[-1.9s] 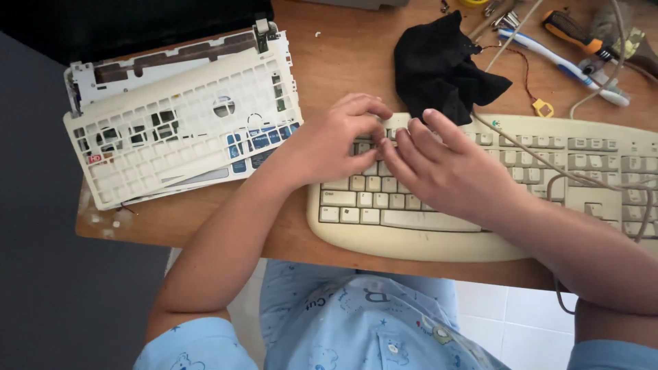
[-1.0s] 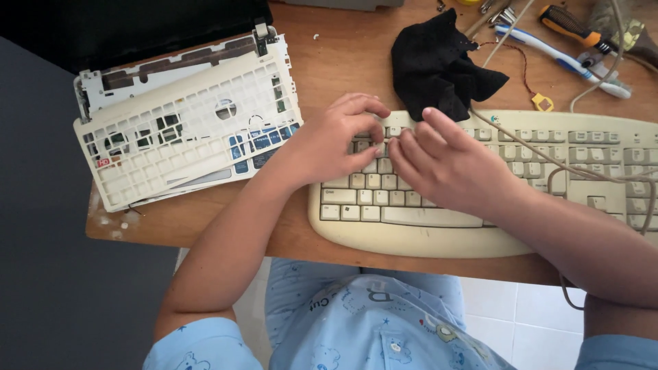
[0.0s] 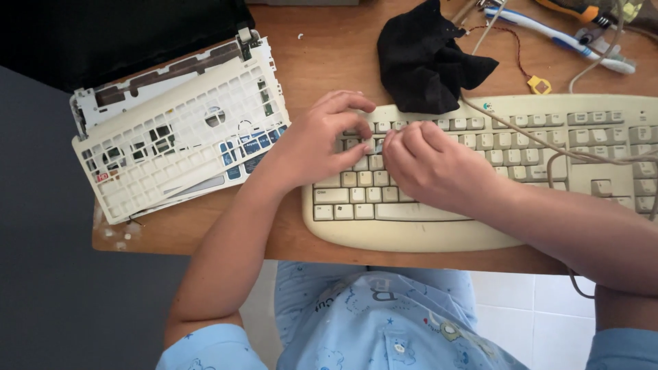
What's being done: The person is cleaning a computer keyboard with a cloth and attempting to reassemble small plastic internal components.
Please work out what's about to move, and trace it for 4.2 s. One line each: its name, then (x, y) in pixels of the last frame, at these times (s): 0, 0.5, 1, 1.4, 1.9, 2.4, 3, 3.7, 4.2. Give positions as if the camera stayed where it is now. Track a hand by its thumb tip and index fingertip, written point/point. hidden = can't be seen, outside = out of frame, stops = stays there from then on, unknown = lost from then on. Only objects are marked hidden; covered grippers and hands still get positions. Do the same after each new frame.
black cloth: (428, 60) (428, 60) (428, 60) (424, 52) (377, 95) (388, 112) (394, 112) (394, 89) (402, 79)
flat pale blue metal strip: (379, 146) (376, 149) (389, 172) stops
beige keycap: (367, 146) (370, 139) (356, 103) (373, 113) (390, 135) (389, 136) (387, 138) (386, 126) (368, 146)
left hand: (368, 149)/(365, 141) (368, 149)/(369, 134) (353, 118)/(354, 86) (371, 126)/(376, 94) (391, 147)/(358, 61) (383, 151)/(366, 68) (386, 143)/(360, 68) (382, 135)/(394, 116) (359, 141)/(366, 145)
right hand: (398, 145)/(396, 136) (394, 147)/(402, 144) (391, 157)/(408, 127) (437, 70)/(433, 44) (403, 109)/(398, 92) (388, 144)/(387, 116) (393, 126)/(392, 100) (413, 93)/(416, 72) (428, 66)/(437, 51)

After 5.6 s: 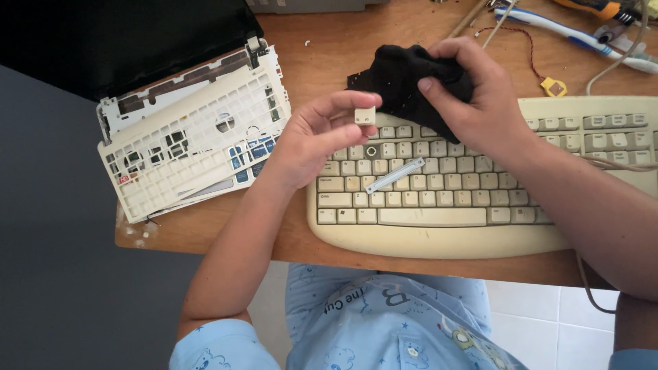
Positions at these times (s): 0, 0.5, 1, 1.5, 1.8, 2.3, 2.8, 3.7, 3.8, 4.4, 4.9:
black cloth: (406, 84) (400, 84) (398, 83) (398, 85) (397, 85) (399, 86) (400, 80) (442, 52) stops
beige keycap: (365, 116) (370, 139) (372, 150) (373, 148) (374, 149) (372, 148) (371, 149) hidden hidden hidden hidden
left hand: (362, 132)/(370, 104) (369, 145)/(379, 135) (368, 154)/(381, 143) (371, 153)/(373, 145) (371, 151)/(373, 150) (375, 140)/(373, 141) (372, 139)/(366, 118) (366, 136)/(367, 115) (370, 133)/(370, 113) (379, 135)/(370, 113) (375, 135)/(369, 113)
right hand: (427, 80)/(434, 61) (423, 77)/(430, 58) (424, 78)/(429, 58) (422, 81)/(427, 62) (420, 82)/(425, 63) (420, 82)/(426, 62) (426, 73)/(435, 49) (381, 170)/(387, 167) (406, 136)/(396, 130) (400, 121)/(407, 139) (394, 146)/(387, 144)

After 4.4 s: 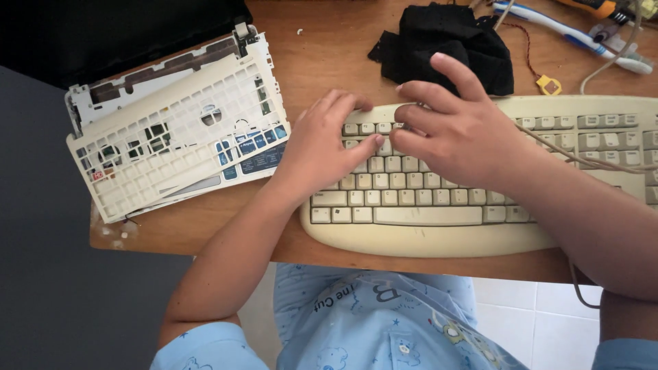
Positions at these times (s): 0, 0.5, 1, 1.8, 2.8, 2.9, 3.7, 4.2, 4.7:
flat pale blue metal strip: hidden hidden hidden (380, 156) hidden hidden hidden hidden (393, 160)
right hand: (405, 121)/(411, 140) (397, 147)/(390, 144) (405, 138)/(401, 138) (409, 151)/(406, 146) (399, 136)/(402, 145) (400, 138)/(397, 144) (415, 143)/(405, 144) (405, 154)/(402, 150) (414, 151)/(410, 135)

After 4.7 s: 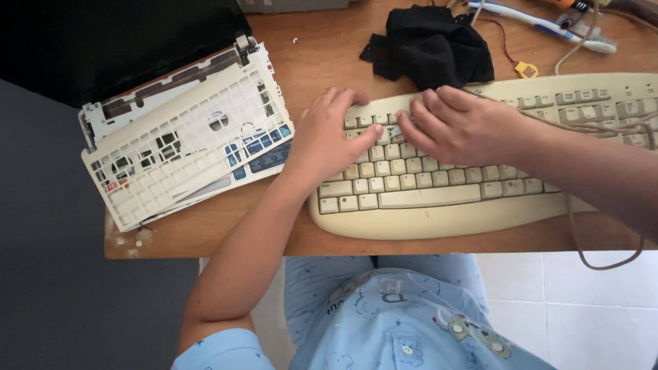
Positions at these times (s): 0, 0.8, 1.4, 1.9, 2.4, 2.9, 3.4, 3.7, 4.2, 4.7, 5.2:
black cloth: (430, 46) (430, 46) (430, 46) (430, 46) (430, 46) (402, 98) (403, 93) (408, 84) (407, 84) (405, 94) (403, 81)
flat pale blue metal strip: (396, 133) (399, 126) (398, 130) (414, 140) (431, 150) stops
beige keycap: (383, 137) (384, 132) (382, 133) (382, 110) (386, 111) (389, 118) (392, 126) (394, 130) (402, 135) (405, 136) (407, 136)
left hand: (379, 130)/(367, 103) (387, 138)/(391, 123) (388, 132)/(390, 122) (385, 113)/(389, 100) (386, 120)/(392, 94) (394, 145)/(380, 67) (394, 138)/(371, 63) (392, 132)/(371, 66) (400, 148)/(385, 73) (404, 156)/(387, 76) (404, 148)/(392, 78)
right hand: (412, 132)/(406, 118) (421, 126)/(419, 115) (418, 129)/(417, 121) (419, 141)/(419, 132) (454, 61)/(443, 48) (411, 142)/(397, 126) (412, 137)/(397, 110) (427, 116)/(423, 89) (433, 112)/(429, 83) (408, 148)/(400, 120) (417, 117)/(410, 94)

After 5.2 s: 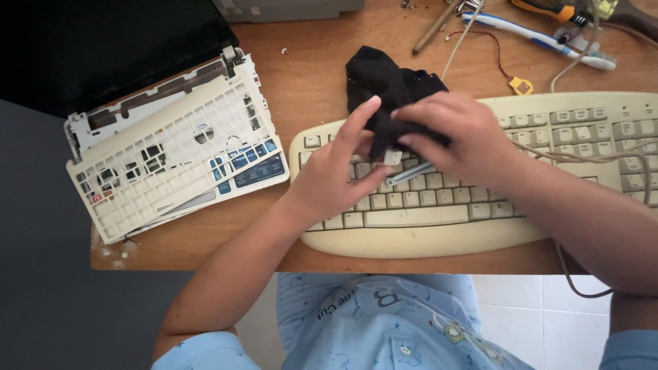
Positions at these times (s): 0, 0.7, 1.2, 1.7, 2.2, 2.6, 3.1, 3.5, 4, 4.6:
black cloth: (391, 98) (452, 59) (439, 66) (396, 105) (404, 89) (414, 79) (409, 80) stops
beige keycap: (393, 157) (382, 140) (360, 124) (347, 115) (360, 126) (369, 147) stops
left hand: (389, 169)/(375, 100) (373, 147)/(381, 135) (358, 130)/(358, 121) (343, 121)/(341, 110) (356, 133)/(356, 121) (367, 149)/(368, 139) (368, 149)/(369, 144) (373, 150)/(369, 146) (373, 150)/(370, 147) (374, 144)/(356, 113)
right hand: (403, 138)/(395, 115) (509, 18)/(512, 14) (470, 60)/(472, 30) (381, 185)/(374, 160) (446, 91)/(433, 81) (456, 60)/(448, 63) (442, 73)/(439, 78) (440, 75)/(438, 82) (439, 77)/(435, 83) (436, 78)/(434, 83)

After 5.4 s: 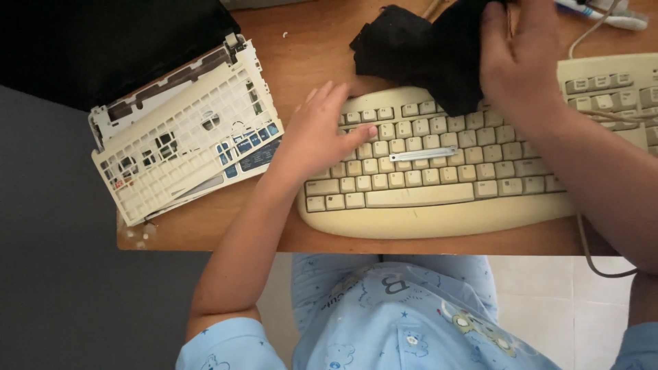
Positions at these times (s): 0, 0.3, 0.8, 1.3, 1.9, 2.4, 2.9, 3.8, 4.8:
flat pale blue metal strip: (423, 154) (423, 154) (397, 156) (400, 119) (398, 121) hidden hidden hidden hidden
left hand: (375, 128)/(351, 88) (373, 129)/(359, 98) (374, 134)/(360, 99) (370, 131)/(357, 94) (384, 129)/(369, 86) (382, 126)/(369, 93) stops
right hand: (495, 4)/outside (411, 133)/(423, 132) (406, 159)/(407, 147) (417, 120)/(418, 119) (414, 125)/(412, 122) (394, 122)/(397, 126) (403, 111)/(396, 120) (400, 106)/(405, 105) (418, 98)/(405, 104)

